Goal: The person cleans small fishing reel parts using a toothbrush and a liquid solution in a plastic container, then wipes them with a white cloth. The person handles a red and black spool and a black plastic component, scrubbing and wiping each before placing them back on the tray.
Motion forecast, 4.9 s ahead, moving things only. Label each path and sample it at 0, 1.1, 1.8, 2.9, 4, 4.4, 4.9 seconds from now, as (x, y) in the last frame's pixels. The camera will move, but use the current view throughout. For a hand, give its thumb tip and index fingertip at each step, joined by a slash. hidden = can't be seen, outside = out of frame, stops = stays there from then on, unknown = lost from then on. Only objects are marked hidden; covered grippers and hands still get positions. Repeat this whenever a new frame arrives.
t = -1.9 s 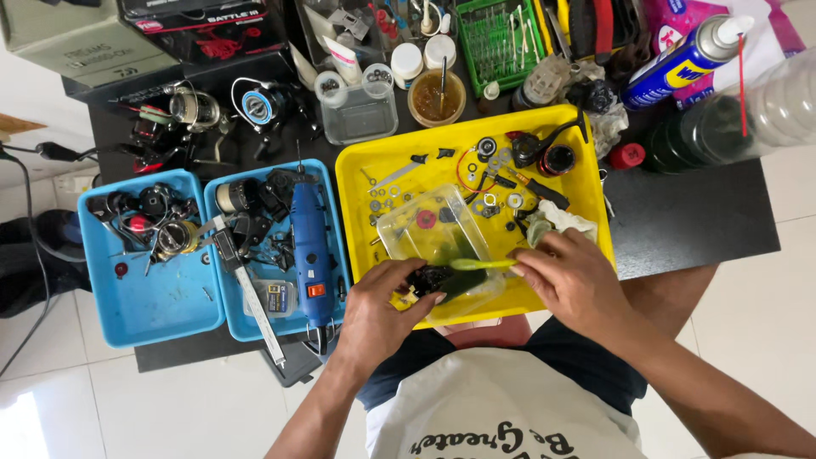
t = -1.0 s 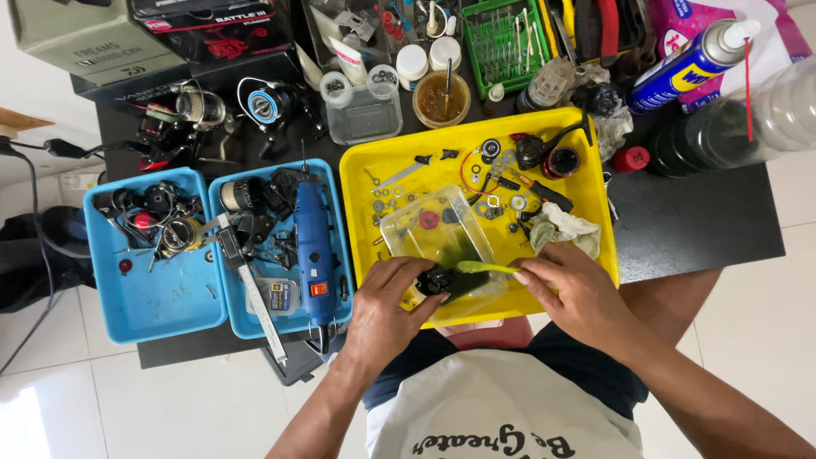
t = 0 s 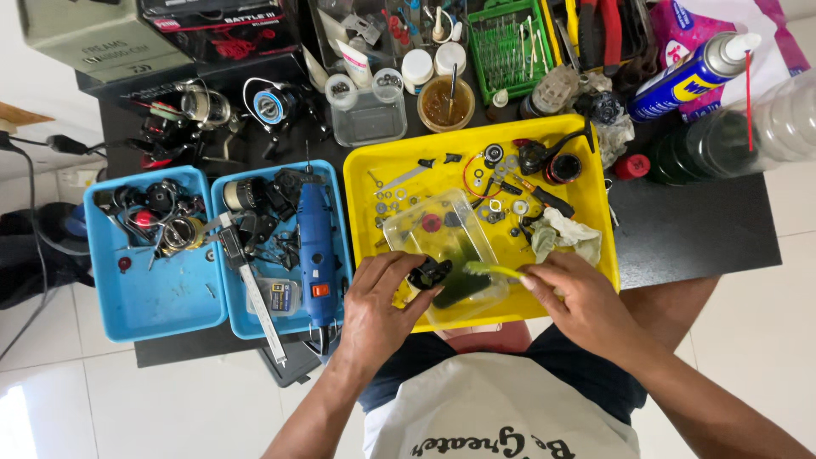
yellow-green toothbrush: (511, 272) (508, 275) (503, 277) (498, 294) (497, 303) (492, 287) (491, 285)
black plastic reel component: (430, 273) (430, 276) (435, 279) (437, 283) (443, 280) (448, 284) (440, 277)
left hand: (435, 284)/(423, 259) (436, 289)/(428, 259) (442, 289)/(434, 260) (438, 295)/(429, 272) (448, 305)/(426, 275) (456, 307)/(434, 278) (448, 301)/(422, 273)
right hand: (523, 281)/(524, 276) (521, 284)/(521, 277) (514, 285)/(511, 274) (513, 297)/(506, 280) (508, 320)/(503, 311) (502, 303)/(498, 301) (500, 304)/(499, 298)

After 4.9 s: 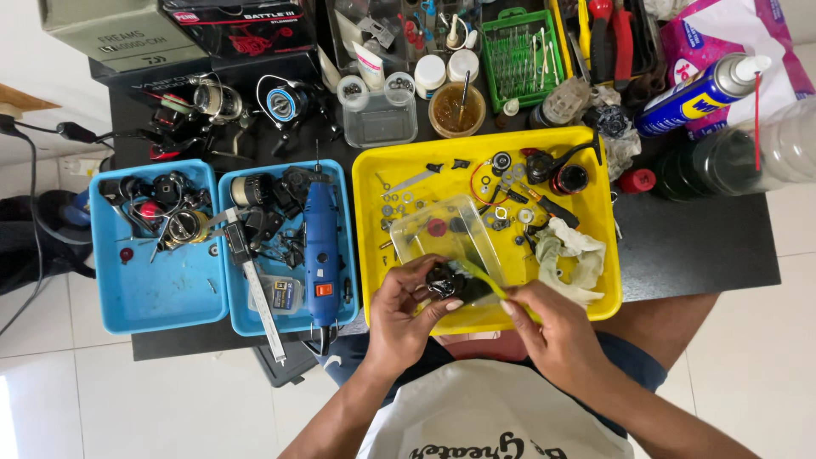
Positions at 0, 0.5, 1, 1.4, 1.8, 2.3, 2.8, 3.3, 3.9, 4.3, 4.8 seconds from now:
yellow-green toothbrush: (497, 291) (497, 309) (535, 276) (537, 277) (532, 293) (501, 302) (508, 309) (503, 307) (502, 316) (525, 285) (528, 301)
black plastic reel component: (447, 280) (447, 275) (472, 283) (474, 283) (473, 281) (463, 288) (463, 286) (461, 292) (452, 284) (461, 289) (468, 291)
left hand: (455, 305)/(430, 276) (455, 299)/(432, 269) (470, 306)/(461, 275) (471, 305)/(464, 286) (463, 306)/(451, 274) (471, 313)/(455, 277) (467, 309)/(448, 277) (472, 312)/(452, 280) (462, 305)/(442, 272) (472, 305)/(468, 264) (490, 311)/(467, 266)
right hand: (506, 310)/(505, 304) (504, 324)/(502, 322) (545, 293)/(541, 283) (547, 294)/(543, 284) (539, 308)/(538, 300) (508, 317)/(506, 317) (515, 326)/(516, 334) (510, 322)/(515, 332) (511, 331)/(514, 338) (531, 303)/(533, 312) (549, 319)/(550, 301)

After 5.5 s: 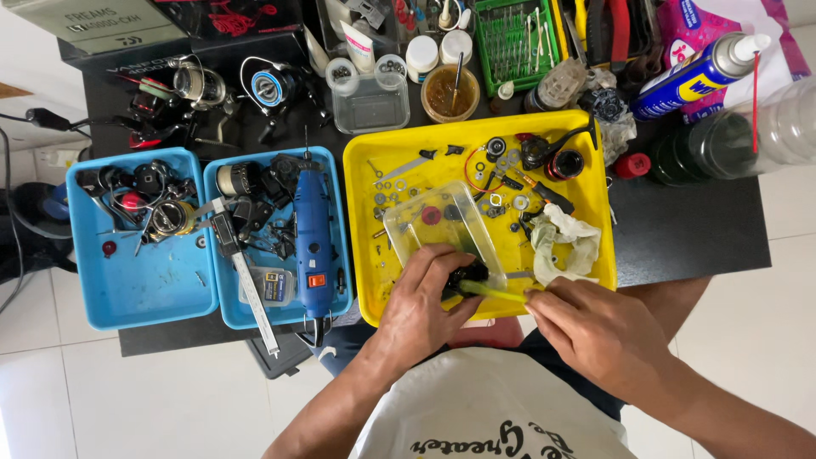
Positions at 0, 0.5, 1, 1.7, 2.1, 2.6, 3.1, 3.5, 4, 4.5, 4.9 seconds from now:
yellow-green toothbrush: (510, 296) (508, 297) (509, 275) (544, 294) (512, 275) (640, 221) (634, 217) (643, 220) stops
black plastic reel component: (464, 277) (467, 274) (464, 280) (472, 261) (467, 259) (459, 276) (459, 281) (456, 270) (470, 271) (466, 284) (468, 280)
white wiping cloth: (573, 226) (573, 226) (573, 226) (573, 226) (573, 226) (573, 226) (573, 226) (568, 222) (579, 235) (482, 276) (499, 261)
left hand: (481, 293)/(469, 258) (485, 294)/(470, 259) (479, 294)/(480, 256) (478, 269)/(484, 257) (477, 269)/(471, 244) (473, 292)/(461, 254) (476, 296)/(462, 263) (469, 290)/(457, 248) (486, 295)/(469, 245) (488, 313)/(476, 251) (487, 277)/(486, 251)
right hand: (532, 309)/(535, 308) (525, 312)/(528, 311) (545, 282)/(536, 281) (536, 281)/(516, 285) (537, 292)/(527, 281) (639, 231)/(641, 224) (633, 231)/(640, 205) (580, 245)/(589, 224) (593, 251)/(599, 244) (500, 307)/(486, 295) (494, 298)/(492, 269)

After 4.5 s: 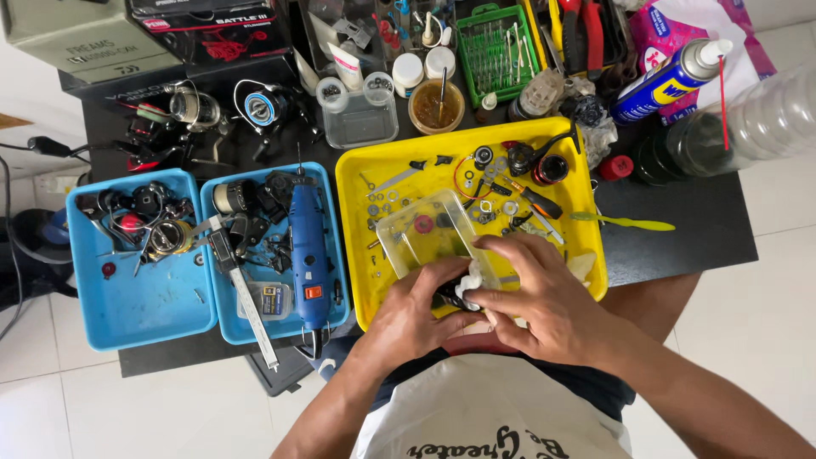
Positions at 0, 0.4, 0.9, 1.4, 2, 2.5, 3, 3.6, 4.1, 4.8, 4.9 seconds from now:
black plastic reel component: (455, 292) (457, 288) (458, 282) (464, 279) (458, 270) (487, 270) (481, 272) (478, 275) (476, 277) (482, 290) (488, 298)
white wiping cloth: (472, 283) (487, 268) (501, 267) (518, 251) (522, 256) (512, 248) (510, 268) (520, 258) (499, 273) (509, 294) (513, 299)
left hand: (479, 319)/(463, 258) (475, 283)/(472, 258) (487, 290)/(468, 247) (488, 300)/(462, 255) (445, 274)/(439, 251) (468, 270)/(483, 271) (471, 281)/(478, 261) (479, 287)/(479, 265) (472, 289)/(465, 264) (475, 317)/(472, 267) (475, 320)/(478, 271)
right hand: (489, 313)/(476, 302) (483, 304)/(480, 276) (522, 280)/(514, 268) (530, 265)/(539, 247) (523, 259)/(528, 251) (508, 266)/(517, 251) (507, 279)/(514, 278) (519, 266)/(515, 258) (519, 284)/(495, 276) (516, 298)/(492, 279) (523, 301)/(498, 287)

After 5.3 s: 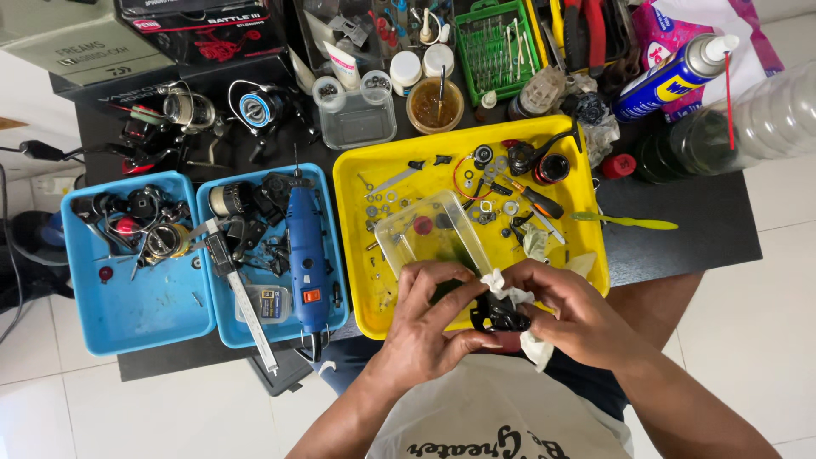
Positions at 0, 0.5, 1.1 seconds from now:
black plastic reel component: (498, 312) (493, 336) (467, 268)
white wiping cloth: (520, 309) (518, 327) (483, 293)
left hand: (492, 343)/(483, 283) (482, 363)/(480, 305) (467, 290)/(455, 272)
right hand: (529, 319)/(500, 296) (526, 328)/(491, 313) (494, 300)/(496, 285)

